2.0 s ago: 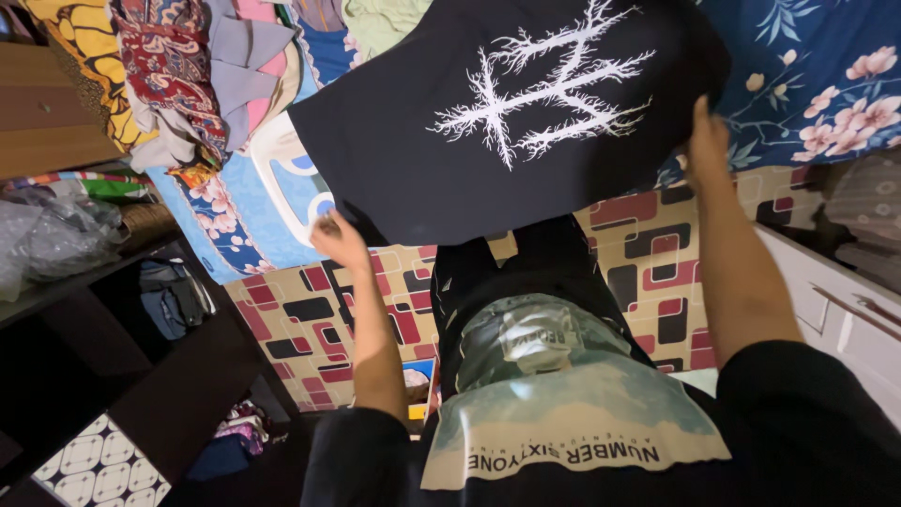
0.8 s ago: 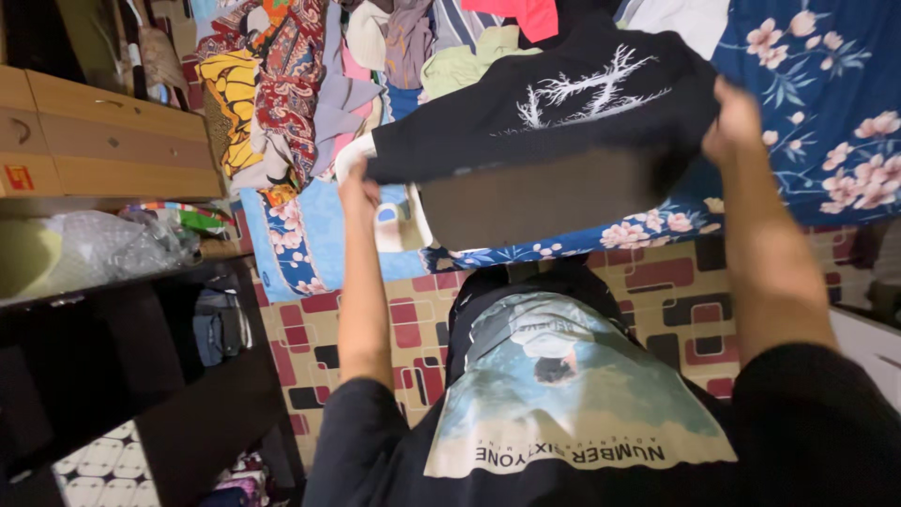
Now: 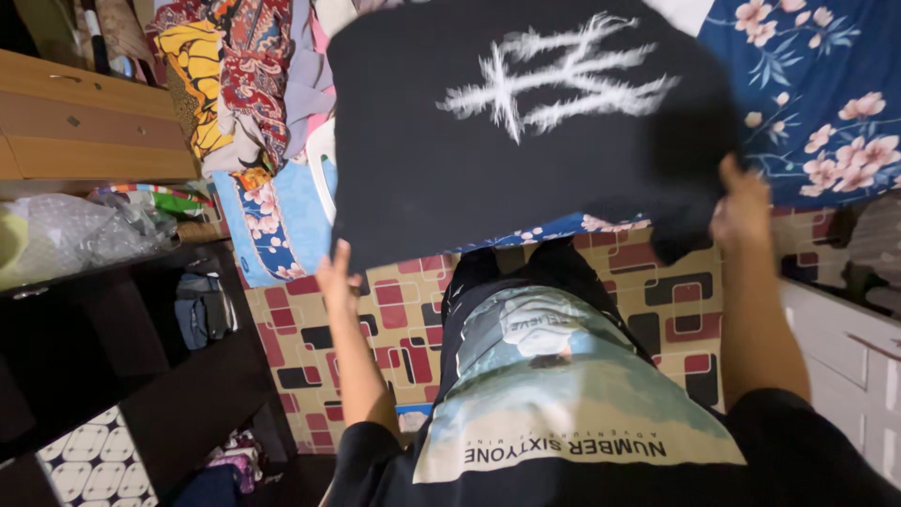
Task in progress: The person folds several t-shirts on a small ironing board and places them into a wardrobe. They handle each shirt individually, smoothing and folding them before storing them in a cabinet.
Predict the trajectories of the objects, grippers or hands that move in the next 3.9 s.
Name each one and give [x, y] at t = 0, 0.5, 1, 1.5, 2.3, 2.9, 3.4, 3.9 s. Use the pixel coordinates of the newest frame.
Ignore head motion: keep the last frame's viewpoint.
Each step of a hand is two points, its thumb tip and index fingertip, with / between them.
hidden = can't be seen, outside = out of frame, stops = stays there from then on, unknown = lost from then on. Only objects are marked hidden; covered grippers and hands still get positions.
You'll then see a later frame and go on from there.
black t-shirt with white print: [528, 124] [525, 136] [520, 141] [518, 152] [521, 126] [511, 118] [505, 105] [515, 105]
left hand: [344, 240]/[339, 241] [382, 249]/[383, 249] [410, 239]/[429, 242] [391, 255]/[392, 249] [371, 202]/[351, 190] [383, 197]/[382, 191] [371, 177]/[369, 172] [384, 203]/[355, 217]
right hand: [728, 155]/[717, 156] [662, 188]/[663, 185] [627, 238]/[638, 228] [668, 208]/[664, 203] [655, 116]/[664, 87] [608, 94]/[603, 90] [617, 57]/[617, 46] [645, 88]/[669, 59]

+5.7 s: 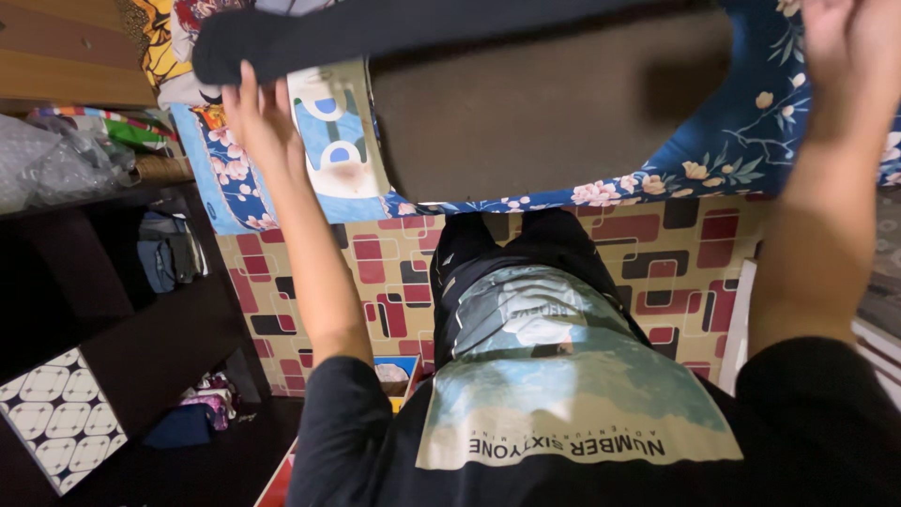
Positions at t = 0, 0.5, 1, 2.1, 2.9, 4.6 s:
black t-shirt with white print: [507, 17] [523, 109] [509, 100] [503, 105] [528, 100] [594, 74]
left hand: [245, 71]/[237, 64] [367, 205]/[363, 209] [349, 176]/[339, 153] [404, 132]/[397, 114] [581, 175]/[596, 138] [703, 5]/outside
right hand: outside [693, 163]/[698, 154] [650, 74]/[654, 39] [655, 70]/[669, 57] [681, 150]/[682, 159] [709, 135]/[702, 132]

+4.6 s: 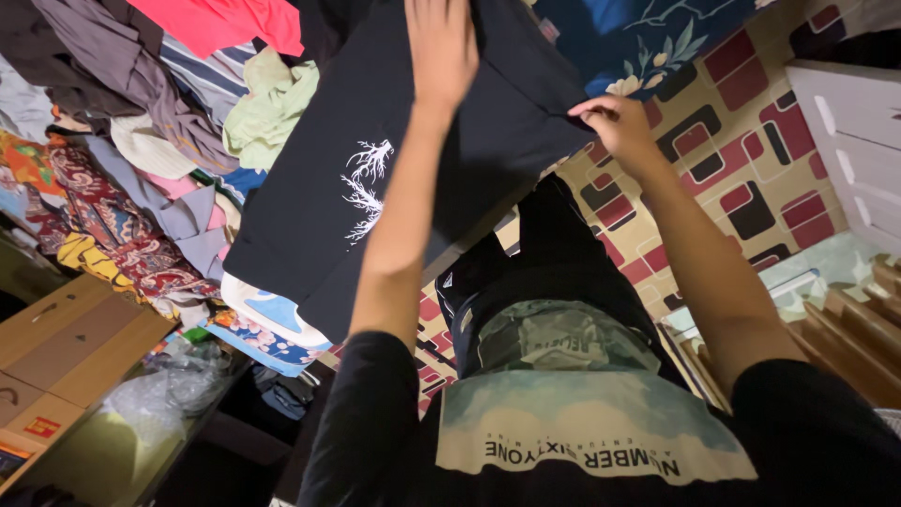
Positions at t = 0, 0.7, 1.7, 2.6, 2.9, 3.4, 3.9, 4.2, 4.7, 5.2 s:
black t-shirt with white print: [422, 162] [400, 185] [366, 204] [370, 201] [342, 211] [371, 184] [368, 180] [367, 177] [363, 188] [366, 235]
left hand: [468, 31]/outside [479, 209]/[459, 179] [325, 309]/[300, 301] [288, 296]/[291, 304] [259, 289]/[248, 287] [262, 166]/[244, 152] [256, 186]/[235, 176] [234, 203]/[221, 201] [205, 260]/[201, 248] [236, 313]/[232, 303]
right hand: [581, 118]/[574, 116] [581, 141]/[589, 123] [417, 217]/[391, 196] [403, 180]/[393, 170] [366, 174]/[355, 169] [277, 152]/[272, 131] [299, 131]/[313, 92] [323, 78]/[321, 41] outside [463, 69]/[439, 67]

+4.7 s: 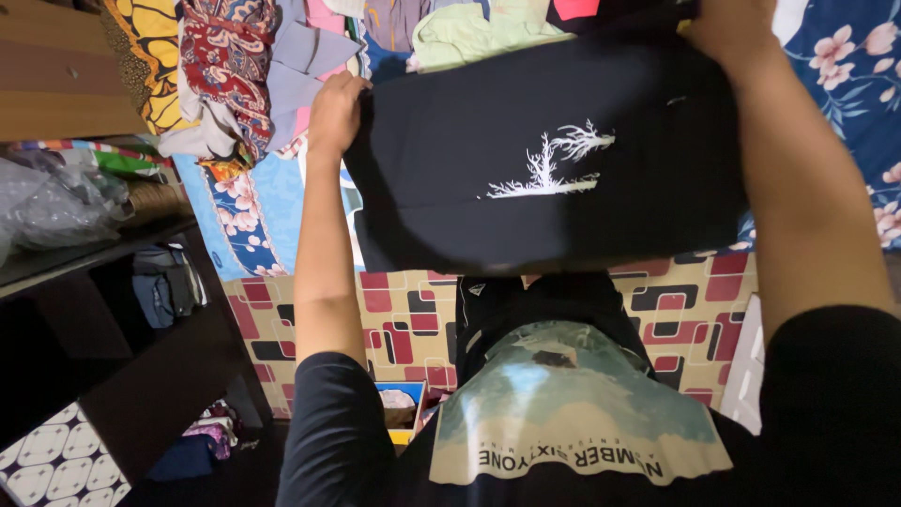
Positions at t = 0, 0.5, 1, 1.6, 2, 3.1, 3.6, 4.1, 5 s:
black t-shirt with white print: [549, 155] [562, 194] [578, 211] [590, 212] [580, 201] [579, 209] [576, 207] [580, 208] [597, 204]
left hand: [353, 101]/[366, 87] [361, 172]/[373, 160] [385, 237]/[396, 222] [454, 242]/[456, 227] [633, 233]/[618, 243] [611, 249]/[600, 238] [607, 244]/[579, 235] [620, 198]/[601, 199] [621, 197]/[630, 176]
right hand: [698, 28]/[700, 9] [748, 132]/[748, 117] [696, 237]/[705, 231] [700, 254]/[695, 245] [707, 181]/[731, 174] [727, 230]/[742, 232] [714, 233]/[728, 229] [730, 186]/[740, 175] [773, 164]/[781, 167]

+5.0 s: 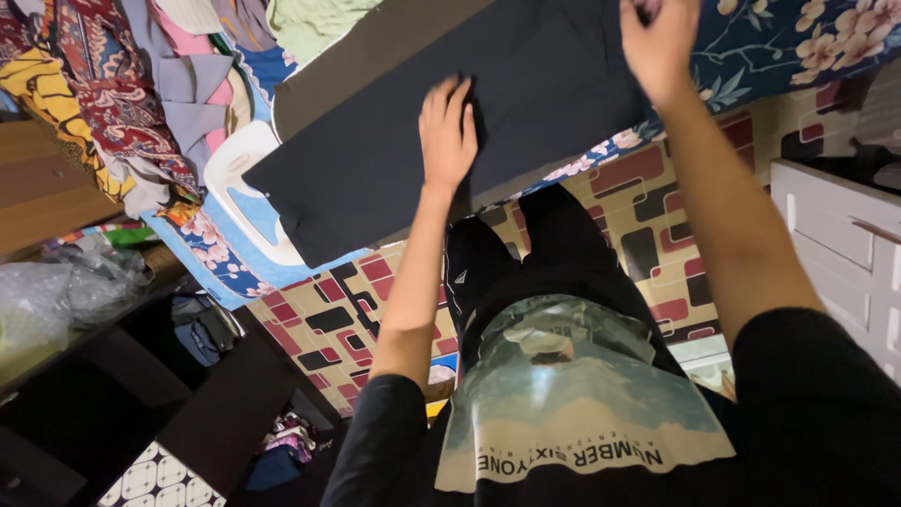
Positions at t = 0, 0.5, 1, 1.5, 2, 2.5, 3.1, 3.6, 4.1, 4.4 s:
black t-shirt with white print: [458, 124] [464, 105] [452, 109] [442, 131] [436, 128] [435, 134] [440, 131] [425, 136] [450, 127] [448, 122]
left hand: [468, 108]/[467, 83] [477, 73]/[466, 29] [426, 117]/[412, 83] [400, 153]/[383, 124] [387, 166]/[364, 142] [292, 224]/[276, 224] [303, 205]/[288, 208] [286, 209]/[265, 212] [430, 95]/[417, 86] [476, 51]/[467, 54]

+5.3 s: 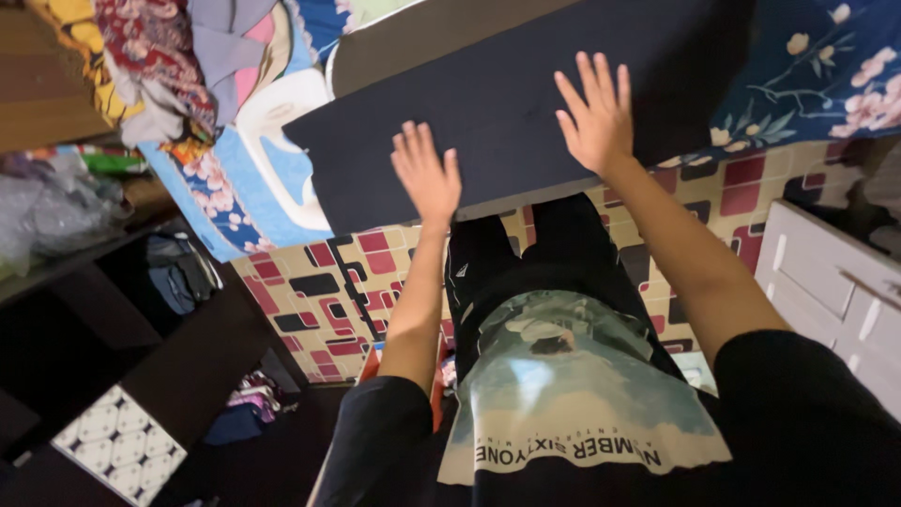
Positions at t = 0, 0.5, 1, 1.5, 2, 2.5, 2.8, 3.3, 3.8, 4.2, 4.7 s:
black t-shirt with white print: [507, 113] [505, 113] [507, 115] [509, 117] [535, 121] [526, 125] [522, 131] [562, 91] [597, 82] [609, 74] [615, 72]
left hand: [448, 149]/[418, 124] [327, 166]/[302, 167] [327, 162]/[315, 165] [326, 170]/[311, 162] [395, 154]/[375, 132] [431, 158]/[413, 116] [411, 168]/[388, 134] [499, 162]/[466, 120] [576, 154]/[554, 106] [585, 172]/[571, 124] [545, 187]/[545, 154]
right hand: [560, 112]/[560, 75] [558, 114]/[562, 78] [558, 116]/[561, 79] [558, 117]/[557, 78] [494, 129]/[497, 93] [421, 130]/[419, 120] [438, 124]/[441, 97] [548, 78]/[557, 56] [669, 45]/[671, 29] [725, 36]/[726, 23] [713, 53]/[753, 14]

